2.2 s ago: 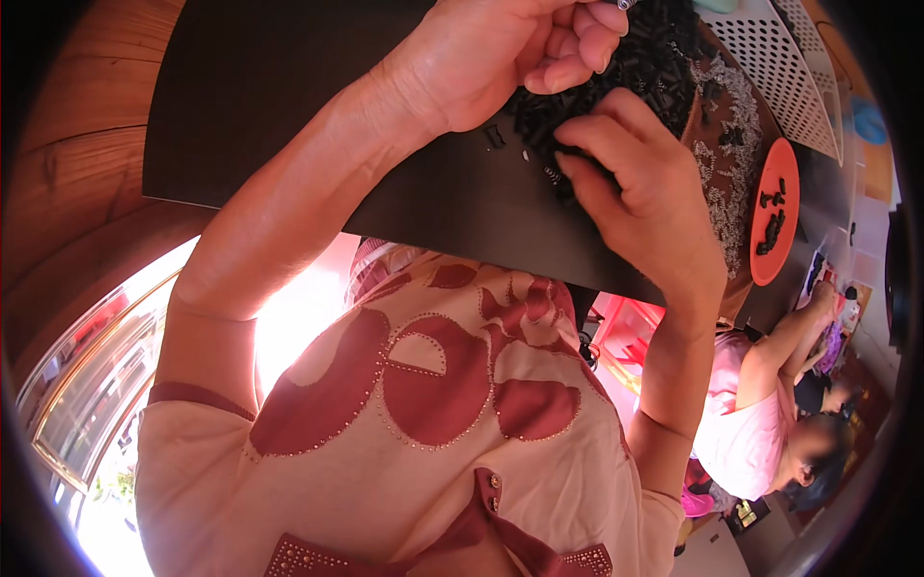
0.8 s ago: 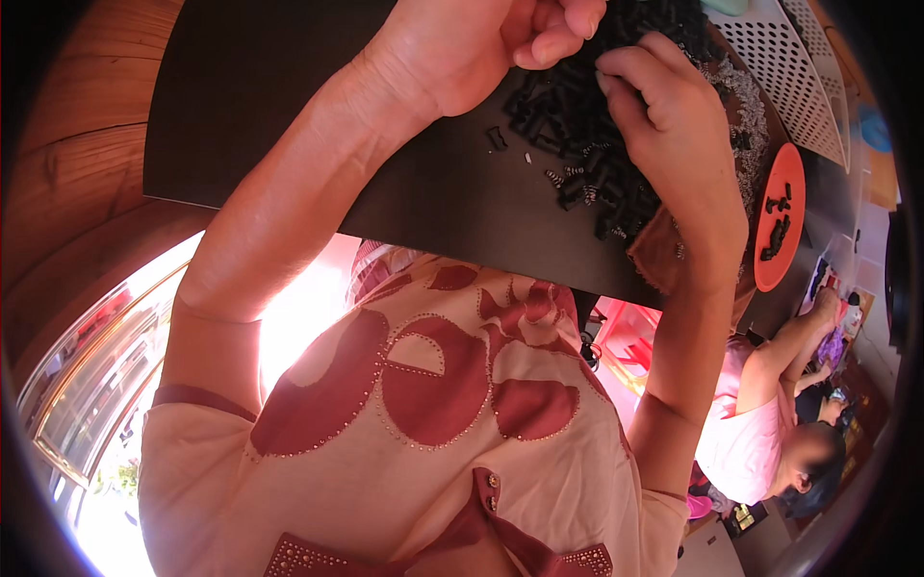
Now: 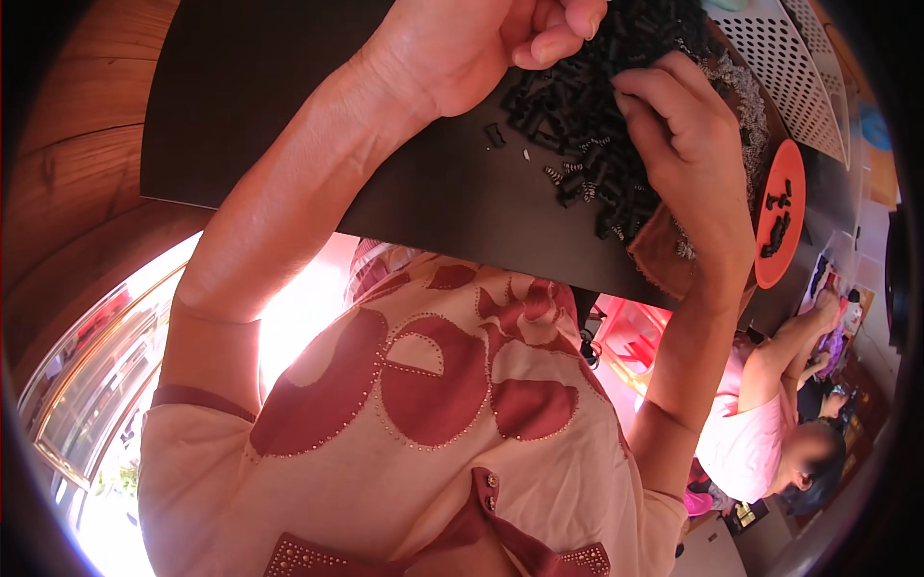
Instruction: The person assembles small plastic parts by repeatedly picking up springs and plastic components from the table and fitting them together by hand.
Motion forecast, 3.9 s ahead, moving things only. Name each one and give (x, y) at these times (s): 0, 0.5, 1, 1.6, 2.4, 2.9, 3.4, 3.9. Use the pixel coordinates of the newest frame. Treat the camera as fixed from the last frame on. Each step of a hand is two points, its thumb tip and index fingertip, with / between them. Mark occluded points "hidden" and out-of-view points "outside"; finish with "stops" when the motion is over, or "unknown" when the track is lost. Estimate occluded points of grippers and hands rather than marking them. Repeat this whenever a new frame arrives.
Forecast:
black plastic housing with spring: hidden hidden (627, 4) (637, 31) (656, 74) (648, 53) (641, 31) (655, 45)
small black plastic plunger: hidden hidden hidden (665, 96) (669, 79) (689, 94) (697, 100) hidden
right hand: (634, 96)/(630, 81) (604, 83)/(601, 62) (605, 89)/(602, 68) (669, 111)/(670, 84) (666, 106)/(676, 57) (684, 113)/(692, 71) (685, 118)/(702, 78) (696, 85)/(689, 46)

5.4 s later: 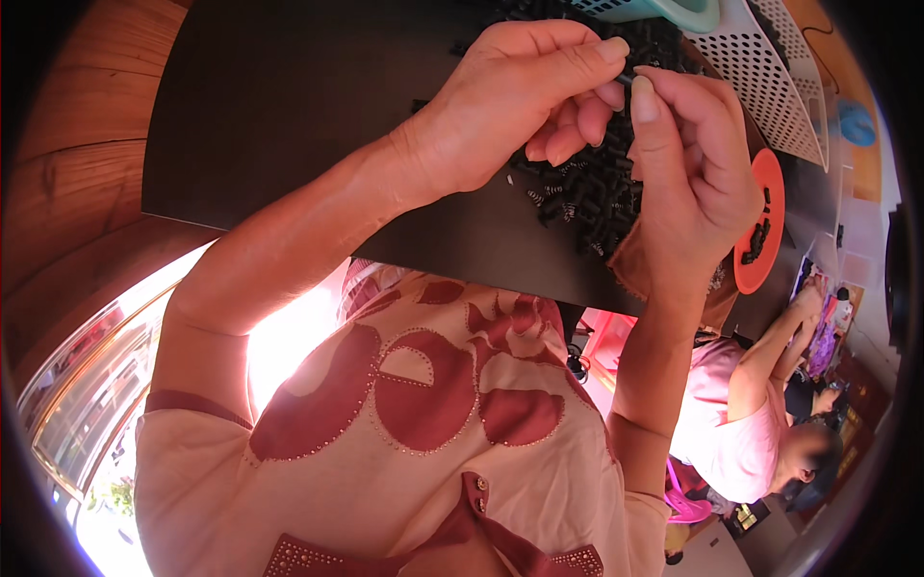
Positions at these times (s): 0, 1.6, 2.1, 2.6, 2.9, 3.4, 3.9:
black plastic housing with spring: (624, 79) (652, 120) (668, 126) (666, 140) (666, 144) (665, 151) (665, 152)
small black plastic plunger: hidden (661, 135) (677, 134) (676, 145) (676, 151) (675, 162) hidden
left hand: (608, 41)/(612, 96) (650, 80)/(643, 129) (675, 92)/(659, 140) (663, 88)/(650, 134) (665, 95)/(643, 143) (669, 109)/(639, 157) (667, 121)/(632, 163)
right hand: (636, 91)/(643, 74) (651, 141)/(676, 130) (674, 138)/(693, 135) (632, 156)/(691, 149) (647, 165)/(698, 155) (664, 165)/(695, 165) (660, 163)/(696, 169)

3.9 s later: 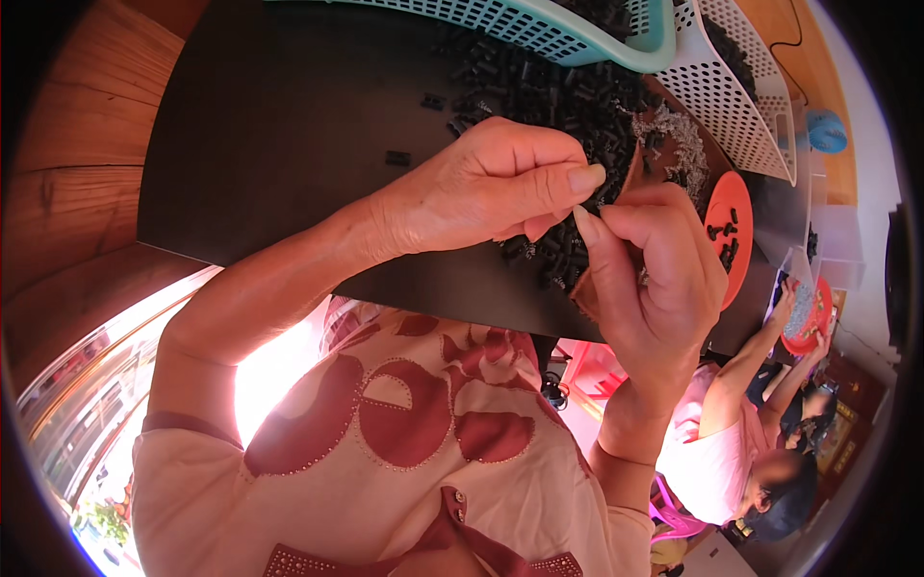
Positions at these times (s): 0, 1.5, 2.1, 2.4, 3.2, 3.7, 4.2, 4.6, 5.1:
black plastic housing with spring: (591, 203) (585, 215) (584, 214) (590, 224) (590, 222) (572, 236) (577, 246) (730, 227) hidden
small black plastic plunger: hidden (592, 223) (591, 227) (598, 237) (598, 234) (573, 250) (689, 234) (729, 228) hidden
left hand: (591, 174)/(562, 214) (589, 178)/(549, 222) (586, 171)/(565, 216) (596, 184)/(568, 222) (595, 178)/(578, 214) (595, 179)/(559, 232) (604, 203)/(556, 252) (565, 125)/(540, 205) (523, 71)/(505, 116)
right hand: (587, 213)/(617, 218) (591, 236)/(605, 226) (575, 228)/(606, 215) (574, 240)/(605, 227) (581, 236)/(604, 230) (542, 244)/(578, 196) (542, 250)/(574, 216) (717, 228)/(723, 225) (729, 256)/(731, 247)

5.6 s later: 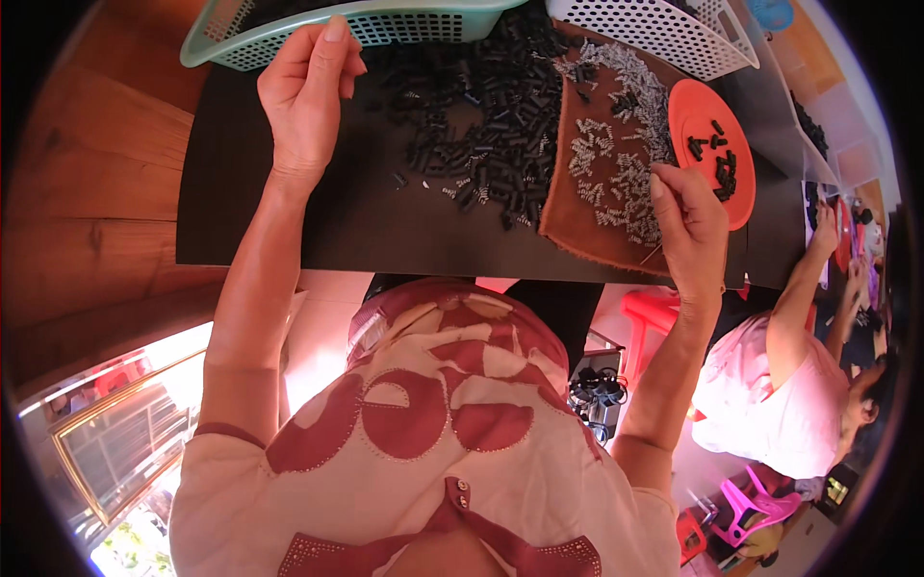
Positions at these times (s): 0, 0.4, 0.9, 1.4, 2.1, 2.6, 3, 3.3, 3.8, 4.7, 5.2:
left hand: (336, 23)/(359, 45) (357, 30)/(363, 33) (403, 52)/(396, 28) (456, 67)/(458, 43) (435, 53)/(436, 50) (429, 46)/(429, 48) (428, 45)/(430, 45) (435, 45)/(436, 45) (462, 61)/(463, 61) (537, 111)/(527, 142) (513, 81)/(521, 103)
right hand: (656, 179)/(657, 169) (607, 141)/(601, 122) (560, 66)/(532, 37) (539, 75)/(510, 49) (516, 172)/(505, 132) (522, 123)/(504, 104) (538, 117)/(529, 102) (532, 156)/(526, 140) (520, 201)/(516, 179) (528, 130)/(534, 101) (611, 96)/(609, 84)

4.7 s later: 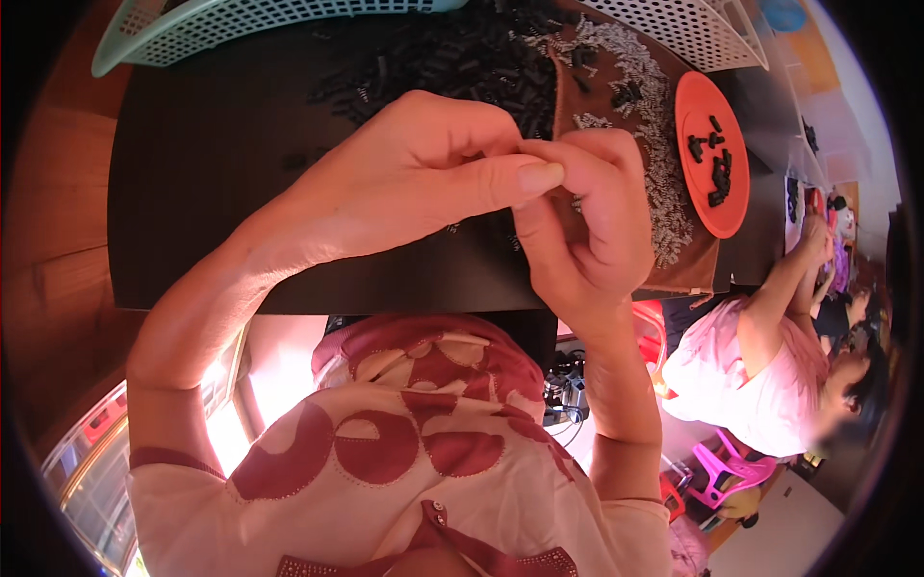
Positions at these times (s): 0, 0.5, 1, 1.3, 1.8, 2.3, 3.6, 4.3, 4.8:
black plastic housing: hidden (518, 145) (491, 106) (494, 95) (498, 90) (495, 89) (485, 71) (489, 112) (505, 138)
small metal spring: hidden hidden hidden (613, 79) (523, 95) hidden hidden hidden hidden
left hand: (547, 162)/(521, 197) (510, 109)/(515, 138) (472, 68)/(488, 108) (473, 63)/(489, 103) (474, 58)/(499, 96) (469, 52)/(500, 104) (443, 19)/(468, 59) (470, 72)/(492, 100) (487, 97)/(502, 124)
right hand: (519, 174)/(537, 140) (628, 123)/(628, 108) (610, 73)/(611, 68) (627, 84)/(625, 82) (553, 105)/(544, 97) (527, 91)/(533, 92) (530, 158)/(530, 146) (530, 153)/(547, 132) (540, 169)/(557, 149)

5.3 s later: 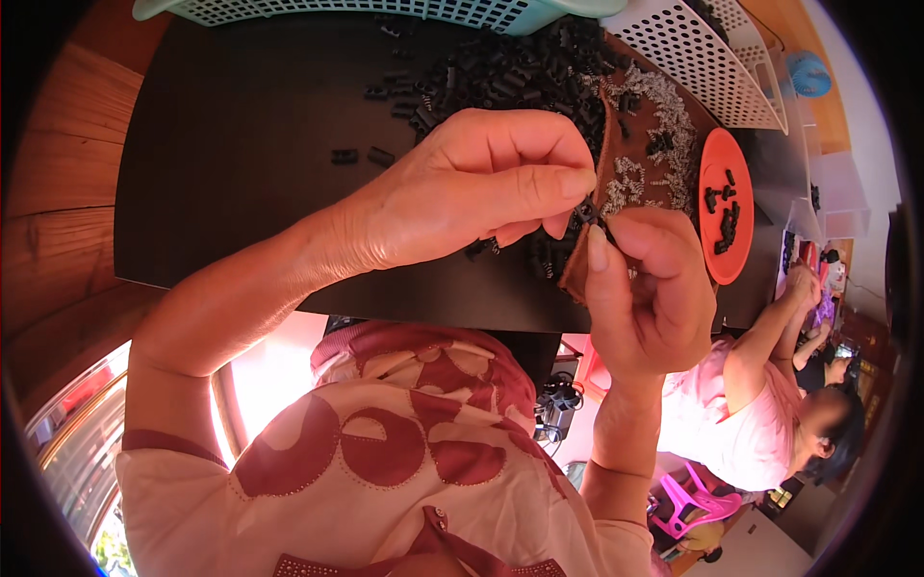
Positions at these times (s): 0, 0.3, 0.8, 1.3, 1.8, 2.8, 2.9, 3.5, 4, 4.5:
black plastic housing: (585, 211) (589, 217) (590, 219) (584, 214) (591, 237) (580, 242) (580, 243) (581, 272) (725, 193) hidden
small black plastic plunger: (599, 222) (600, 237) (602, 236) (592, 228) (599, 254) (575, 254) (575, 255) (691, 210) (725, 196) hidden
left hand: (581, 175)/(578, 199) (589, 177)/(578, 210) (589, 183)/(578, 209) (585, 186)/(567, 204) (596, 195)/(581, 228) (612, 188)/(571, 239) (614, 191)/(573, 243) (611, 237)/(540, 262) (550, 70)/(533, 163) (515, 38)/(523, 113)
right hand: (587, 234)/(612, 220) (576, 236)/(612, 222) (582, 237)/(614, 224) (573, 235)/(601, 219) (556, 258)/(599, 239) (536, 250)/(584, 199) (534, 250)/(583, 201) (533, 270)/(591, 244) (728, 197)/(731, 195) (549, 273)/(561, 263)

